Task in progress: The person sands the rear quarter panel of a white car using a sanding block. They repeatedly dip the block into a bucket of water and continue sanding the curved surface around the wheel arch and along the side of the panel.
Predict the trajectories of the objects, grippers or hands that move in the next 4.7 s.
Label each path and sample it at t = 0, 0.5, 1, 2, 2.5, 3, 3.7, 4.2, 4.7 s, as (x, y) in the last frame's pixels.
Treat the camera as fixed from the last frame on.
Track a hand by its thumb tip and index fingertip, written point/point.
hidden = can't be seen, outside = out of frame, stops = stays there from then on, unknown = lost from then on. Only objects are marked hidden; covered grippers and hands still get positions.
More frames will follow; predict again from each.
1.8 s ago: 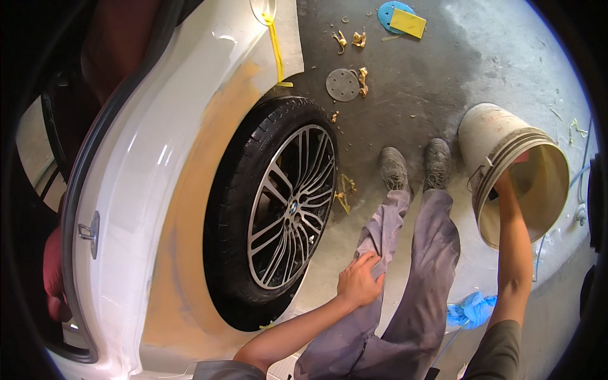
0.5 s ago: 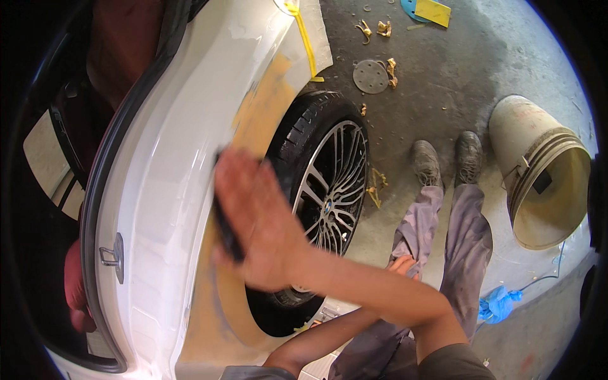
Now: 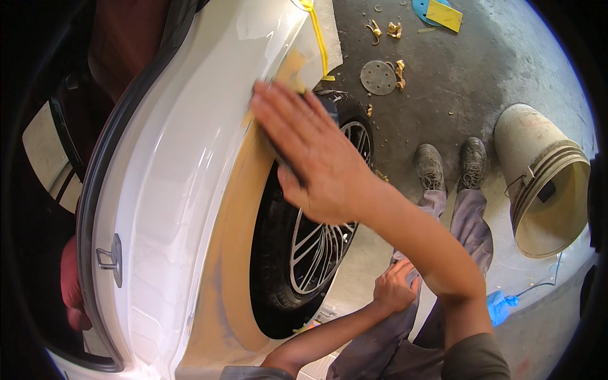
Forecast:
black sandpaper-covered sanding block: (285, 157) (293, 189) (292, 127) (260, 264) (285, 182) (229, 317) (261, 234) (207, 345) (276, 188)
left hand: (414, 282)/(409, 268) (415, 281)/(410, 270) (419, 279)/(417, 263) (425, 281)/(422, 268) (428, 279)/(425, 265) (436, 273)/(432, 261) (432, 275)/(429, 263) (440, 268)/(438, 255) (426, 278)/(424, 264)
right hand: (283, 179)/(255, 112) (287, 239)/(218, 202) (305, 130)/(281, 62) (290, 289)/(211, 294) (315, 220)/(234, 207) (237, 334)/(191, 333) (288, 263)/(216, 247) (221, 347)/(176, 346) (290, 207)/(237, 155)

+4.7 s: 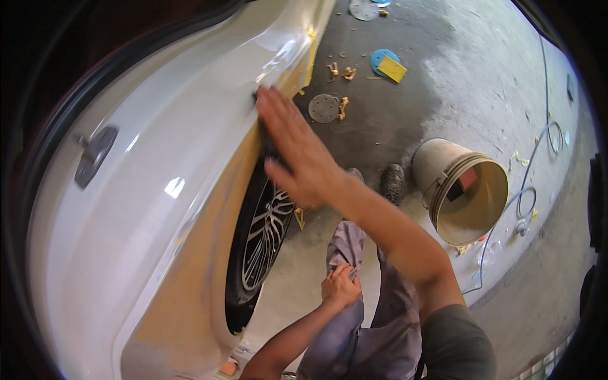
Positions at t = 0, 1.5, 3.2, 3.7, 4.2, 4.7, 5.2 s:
black sandpaper-covered sanding block: (269, 138) (314, 189) (252, 90) (266, 81) (280, 97) (246, 270) (244, 310)
left hand: (355, 278)/(351, 267) (332, 283)/(328, 271) (317, 291)/(312, 281) (316, 290)/(308, 281) (319, 286)/(312, 277) (334, 285)/(329, 274) (337, 286)/(333, 275)
right hand: (267, 164)/(258, 99) (318, 204)/(317, 147) (261, 64)/(279, 66) (278, 53)/(289, 58) (307, 70)/(283, 69) (253, 220)/(222, 203) (233, 287)/(213, 288)

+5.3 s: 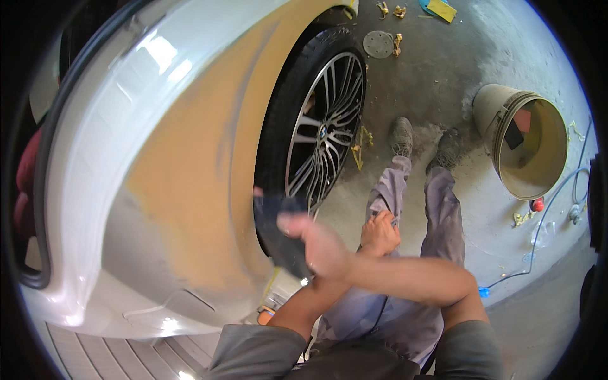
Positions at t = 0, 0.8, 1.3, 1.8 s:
black sandpaper-covered sanding block: (281, 233) (292, 272) (276, 214) (309, 54)
left hand: (394, 228)/(390, 216) (398, 252)/(393, 242) (392, 256)/(388, 248) (395, 238)/(389, 230)
right hand: (278, 191)/(254, 196) (291, 256)/(282, 264) (261, 242)/(262, 205) (292, 76)/(296, 55)

